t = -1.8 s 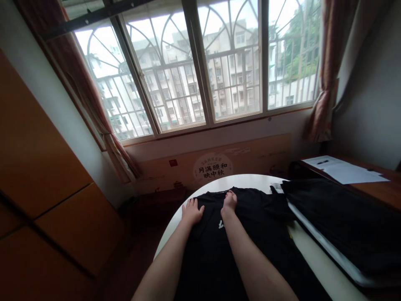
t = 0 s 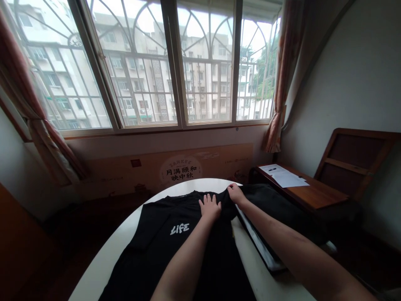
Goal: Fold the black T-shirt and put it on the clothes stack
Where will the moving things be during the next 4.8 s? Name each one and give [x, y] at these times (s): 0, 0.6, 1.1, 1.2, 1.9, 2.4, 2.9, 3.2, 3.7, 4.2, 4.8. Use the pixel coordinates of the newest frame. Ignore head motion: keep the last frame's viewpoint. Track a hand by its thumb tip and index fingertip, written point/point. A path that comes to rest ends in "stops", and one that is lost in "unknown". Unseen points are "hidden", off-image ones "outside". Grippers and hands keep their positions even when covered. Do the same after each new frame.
black T-shirt with white and yellow print: [182, 247] [184, 253] [188, 248] [189, 247] [189, 249] [181, 249] [181, 285] outside outside outside outside
left hand: [220, 202]/[215, 196] [206, 190]/[206, 190] unknown
right hand: [227, 188]/[227, 188] [223, 198]/[219, 193] [231, 222]/[223, 219] [232, 223]/[225, 218] [230, 234]/[225, 229] outside/[214, 264] outside/[217, 280] outside outside outside outside

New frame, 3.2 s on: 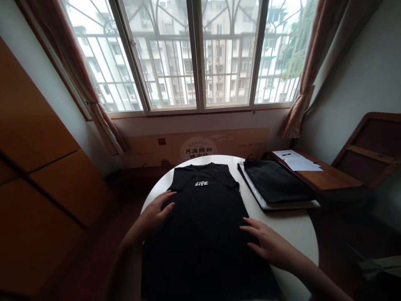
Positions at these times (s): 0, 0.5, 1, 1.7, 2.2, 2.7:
black T-shirt with white and yellow print: [206, 217] [203, 226] [200, 227] [201, 233] [202, 237] [203, 245]
left hand: [174, 203]/[176, 193] [144, 299]/[134, 271] [121, 299]/[127, 282] outside/[122, 292] unknown
right hand: [251, 245]/[240, 229] [272, 291]/[260, 268] [278, 285]/[258, 261] [286, 288]/[270, 271] outside/[270, 284] outside/[149, 275]

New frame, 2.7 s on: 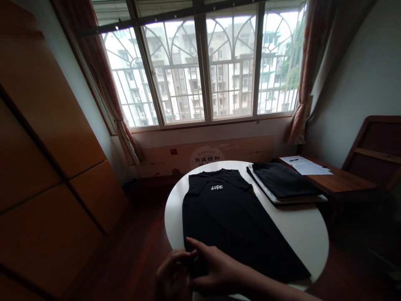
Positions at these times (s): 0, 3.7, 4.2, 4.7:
black T-shirt with white and yellow print: [226, 219] [236, 208] [242, 210] [250, 207]
left hand: [187, 259]/[189, 258] [238, 163]/[235, 163] [244, 166]/[241, 164] [268, 210]/[267, 196]

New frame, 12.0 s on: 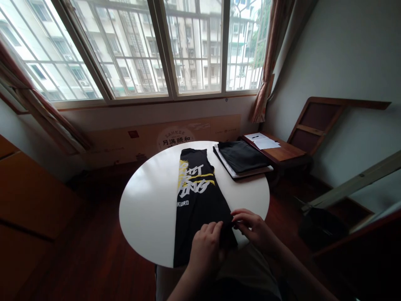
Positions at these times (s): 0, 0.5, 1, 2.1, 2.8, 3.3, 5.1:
black T-shirt with white and yellow print: [200, 199] [200, 197] [200, 198] [199, 198] [198, 197] [199, 196] [196, 208]
left hand: [222, 241]/[223, 224] [180, 256]/[194, 234] [183, 244]/[195, 227] [173, 251]/[185, 242] [184, 244]/[188, 236] [176, 250]/[184, 251] unknown
right hand: [236, 224]/[232, 225] [236, 235]/[224, 228] [232, 219]/[225, 216] [218, 218]/[214, 217] [220, 212]/[217, 210] [234, 218]/[226, 217] [231, 265]/[226, 264]

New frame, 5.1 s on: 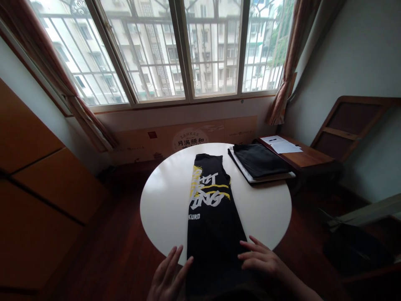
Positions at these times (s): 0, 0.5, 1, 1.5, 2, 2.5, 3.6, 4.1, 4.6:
black T-shirt with white and yellow print: [212, 209] [213, 212] [216, 226] [214, 197] [213, 195] [212, 192] [212, 193] [213, 199] [214, 208]
right hand: [249, 273]/[242, 271] [249, 277]/[237, 267] [261, 244]/[253, 240] [221, 167]/[220, 169] [221, 171]/[221, 160] [226, 221]/[216, 204] [243, 218]/[232, 211] [244, 225]/[239, 221] [243, 232]/[237, 214]

